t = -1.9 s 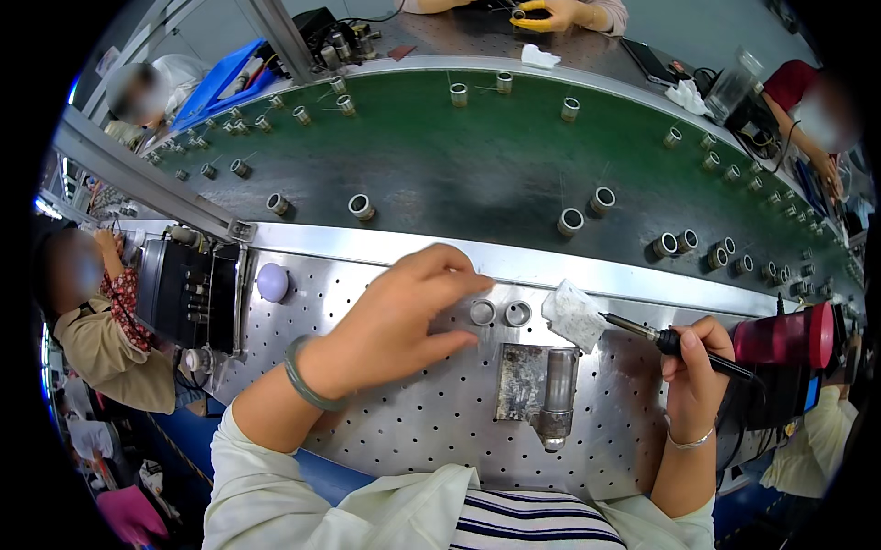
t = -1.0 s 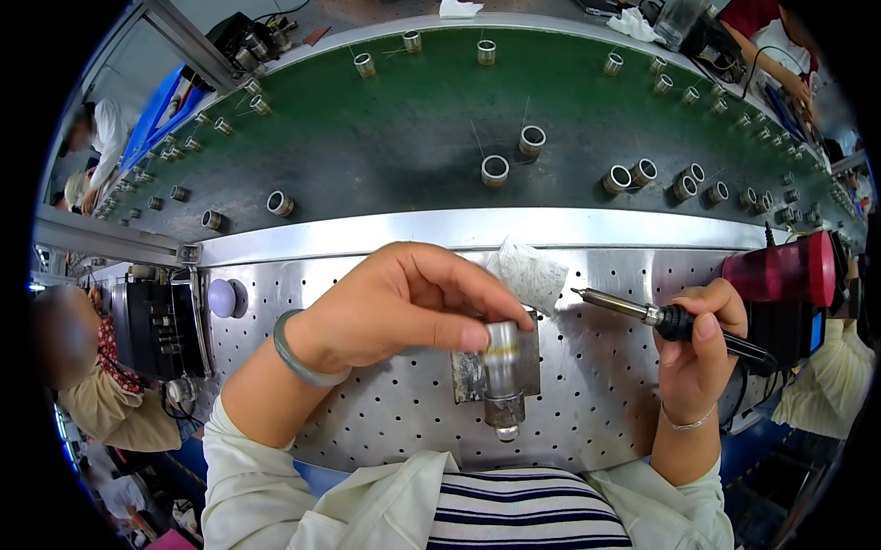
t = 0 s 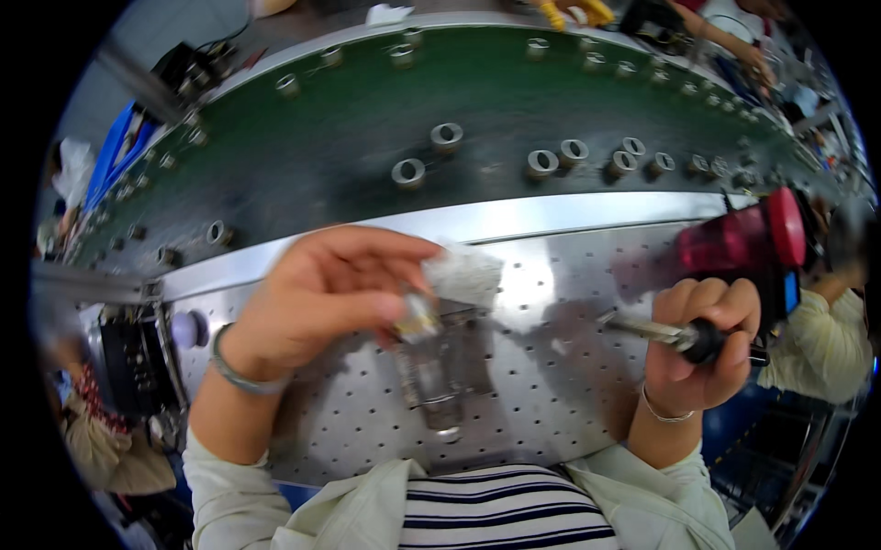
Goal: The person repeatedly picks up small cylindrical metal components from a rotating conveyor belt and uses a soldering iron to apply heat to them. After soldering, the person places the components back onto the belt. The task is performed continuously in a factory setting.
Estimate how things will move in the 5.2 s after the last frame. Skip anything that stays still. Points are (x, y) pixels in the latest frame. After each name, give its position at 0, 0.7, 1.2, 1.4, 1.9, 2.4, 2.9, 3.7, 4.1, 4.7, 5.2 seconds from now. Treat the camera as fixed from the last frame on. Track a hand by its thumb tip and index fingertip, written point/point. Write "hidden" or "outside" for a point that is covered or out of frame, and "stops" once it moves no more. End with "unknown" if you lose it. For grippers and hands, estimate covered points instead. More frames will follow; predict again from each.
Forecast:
black-handled soldering iron: (699, 341) (780, 327) (657, 314) (633, 319) (613, 361) (606, 381) (602, 363) (605, 382) (605, 380) (608, 379) (626, 365)
small metal cylinder with yellow band: (416, 319) (670, 275) stops
small metal cylinder with yellow band: (396, 296) (396, 296) (395, 294) (397, 292) (446, 381) (449, 383) (452, 383) (463, 382) (466, 381) stops
left hand: (405, 306)/(432, 249) (622, 221)/(628, 176) (391, 317)/(399, 275) (382, 307)/(401, 261) (428, 391)/(479, 305) (418, 391)/(474, 287) (446, 388)/(482, 321) (438, 405)/(439, 385) (439, 406)/(441, 387) (450, 385)/(495, 298) (455, 397)/(500, 277)
right hand: (745, 348)/(713, 314) (809, 349)/(790, 319) (695, 314)/(670, 296) (669, 318)/(648, 300) (648, 359)/(631, 333) (633, 383)/(625, 351) (624, 386)/(624, 335) (614, 408)/(618, 355) (613, 403)/(617, 354) (613, 403)/(618, 354) (651, 376)/(642, 334)

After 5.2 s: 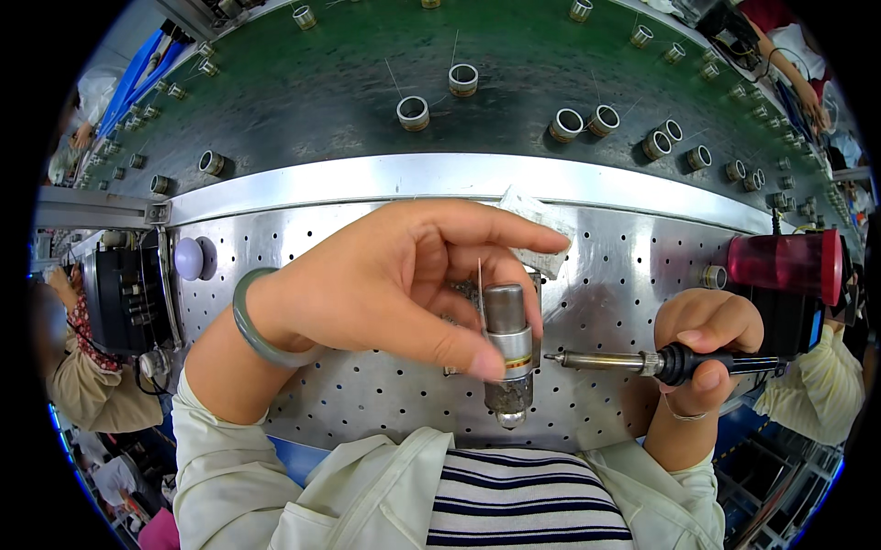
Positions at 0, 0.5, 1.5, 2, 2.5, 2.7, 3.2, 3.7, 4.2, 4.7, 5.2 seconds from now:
black-handled soldering iron: (673, 364) (660, 362) (662, 359) (665, 369) (668, 362) (667, 360) (668, 360) (679, 355) (685, 322) (663, 320) (666, 318)
small metal cylinder with yellow band: (509, 355) (513, 352) (520, 351) (525, 351) (529, 348) (529, 348) (532, 346) (533, 342) (366, 120) (237, 106) (184, 108)
small metal cylinder with yellow band: (463, 80) (463, 80) (463, 80) (463, 80) (463, 80) (463, 80) (463, 80) (463, 80) (463, 80) (463, 80) (451, 131)
left hand: (494, 373)/(560, 240) (495, 363)/(538, 240) (501, 355)/(546, 235) (507, 358)/(551, 236) (523, 356)/(553, 237) (523, 356)/(552, 237) (523, 353)/(554, 237) (523, 352)/(556, 237) (397, 157)/(406, 91) (252, 75)/(240, 53) (430, 157)/(430, 136)
right hand: (698, 382)/(695, 334) (679, 387)/(680, 335) (681, 379)/(680, 329) (672, 394)/(678, 341) (679, 391)/(683, 335) (678, 386)/(684, 330) (676, 386)/(685, 332) (690, 376)/(694, 327) (721, 332)/(698, 303) (695, 322)/(677, 300) (697, 319)/(677, 300)

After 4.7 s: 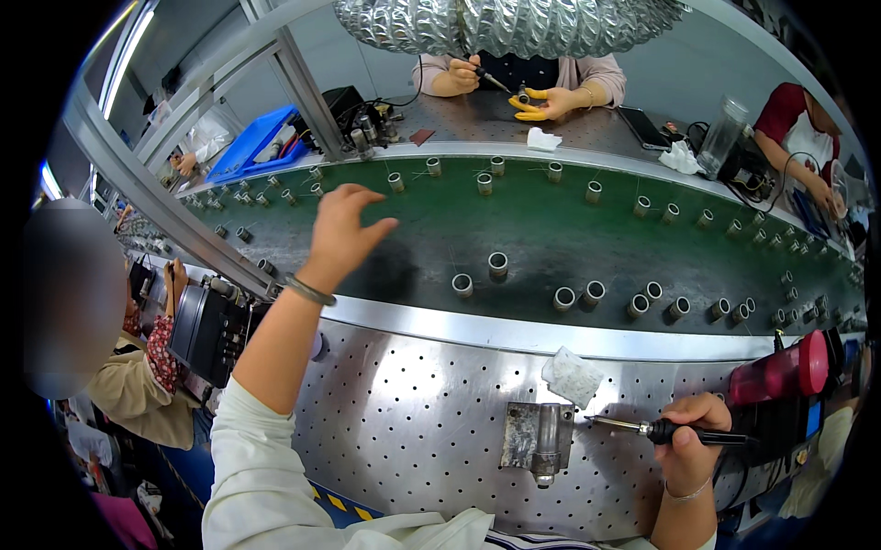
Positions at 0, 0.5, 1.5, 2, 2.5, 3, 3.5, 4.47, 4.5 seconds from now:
black-handled soldering iron: (662, 432) (664, 430) (642, 455) (640, 457) (643, 458) (660, 452) (647, 451) stops
small metal cylinder with yellow band: (382, 262) (318, 232) stops
small metal cylinder with yellow band: (498, 264) (533, 321) (551, 442) (554, 441) (555, 441) (557, 443) (558, 445) (566, 445) (567, 444)
left hand: (388, 225)/(378, 202) (523, 328)/(523, 312) (538, 451)/(553, 429) (536, 455)/(542, 439) (549, 445)/(582, 400) (548, 454)/(588, 386) (547, 447)/(576, 382) (561, 447)/(588, 378) (561, 447)/(588, 377)
right hand: (682, 431)/(677, 418) (682, 429)/(676, 418) (654, 462)/(658, 439) (649, 468)/(656, 439) (648, 470)/(656, 439) (673, 457)/(676, 436) (659, 462)/(661, 438) stops

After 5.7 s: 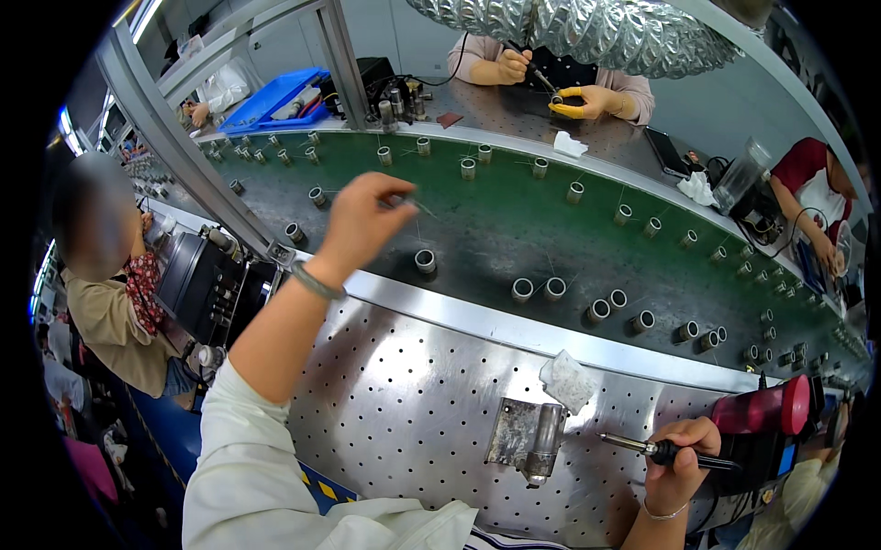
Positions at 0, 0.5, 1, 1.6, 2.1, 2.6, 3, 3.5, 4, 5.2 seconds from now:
black-handled soldering iron: (663, 451) (653, 450) (664, 443) (658, 449) (659, 454) (643, 462) (638, 465) (642, 464) (643, 465) (649, 463)
small metal cylinder with yellow band: (395, 201) (351, 207) stops
small metal cylinder with yellow band: (553, 289) (553, 289) (553, 289) (553, 289) (563, 394) (562, 428) (573, 426) (576, 428) (580, 427) (591, 426)
left hand: (412, 211)/(410, 189) (415, 271)/(426, 250) (486, 287)/(494, 235) (521, 305)/(539, 253) (536, 413)/(559, 391) (544, 444)/(575, 389) (550, 451)/(582, 422) (542, 457)/(552, 438) (544, 454)/(555, 437) (570, 446)/(603, 388)
right hand: (685, 453)/(678, 440) (676, 450)/(668, 438) (687, 444)/(677, 432) (677, 449)/(671, 437) (676, 455)/(672, 440) (659, 467)/(659, 450) (649, 470)/(653, 452) (647, 477)/(655, 450) stops

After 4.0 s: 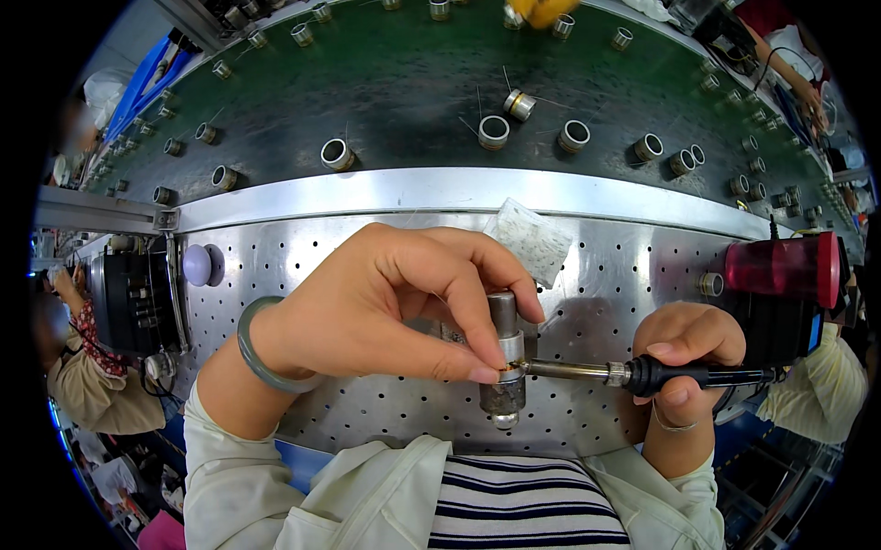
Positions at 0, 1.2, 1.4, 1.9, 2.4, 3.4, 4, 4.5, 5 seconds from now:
black-handled soldering iron: (646, 375) (654, 370) (674, 365) (662, 359) (666, 359) (673, 368) (707, 333) (694, 320) (703, 325)
small metal cylinder with yellow band: (507, 357) (522, 354) (525, 354) (526, 354) (534, 354) (544, 352) (535, 225) (329, 134) (245, 109)
small metal cylinder with yellow band: (493, 132) (493, 132) (493, 132) (493, 132) (493, 132) (493, 132) (493, 132) (493, 132) (504, 161)
left hand: (478, 385)/(485, 359) (516, 369)/(559, 255) (515, 374)/(557, 251) (513, 364)/(548, 251) (517, 360)/(556, 245) (534, 359)/(569, 247) (521, 245)/(542, 151) (294, 91)/(279, 65) (492, 192)/(467, 173)
right hand: (650, 396)/(664, 351) (658, 393)/(671, 348) (683, 385)/(689, 340) (679, 380)/(681, 335) (684, 382)/(685, 336) (678, 394)/(688, 342) (739, 339)/(725, 312) (723, 318)/(707, 303) (734, 326)/(715, 307)

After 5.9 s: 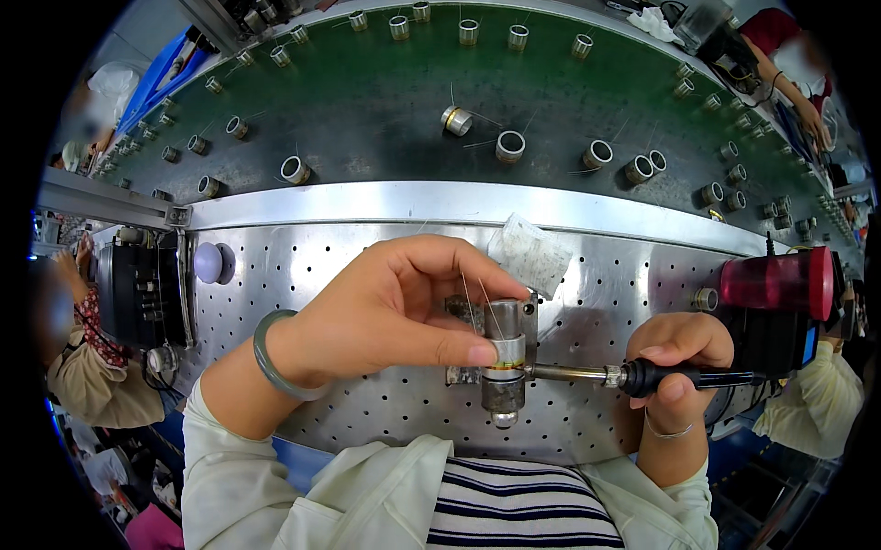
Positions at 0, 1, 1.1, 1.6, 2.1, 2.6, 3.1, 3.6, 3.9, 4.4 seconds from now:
black-handled soldering iron: (640, 377) (649, 380) (649, 380) (651, 380) (666, 373) (662, 364) (662, 370) (667, 372) (668, 371) (704, 343)
small metal cylinder with yellow band: (505, 357) (521, 358) (522, 359) (521, 359) (528, 357) (528, 359) (532, 359) (537, 357) (543, 356) (464, 153)
left hand: (486, 360)/(514, 289) (496, 383)/(496, 361) (498, 382)/(497, 363) (511, 356)/(554, 251) (521, 371)/(558, 252) (517, 360)/(549, 256) (519, 358)/(552, 251) (530, 362)/(553, 251) (539, 361)/(560, 248) (457, 162)/(459, 98)
right hand: (658, 389)/(659, 354) (655, 404)/(665, 354) (657, 403)/(665, 352) (657, 403)/(665, 351) (681, 392)/(685, 349) (678, 384)/(681, 341) (674, 389)/(681, 344) (673, 393)/(681, 348) (678, 393)/(684, 346) (733, 340)/(716, 322)

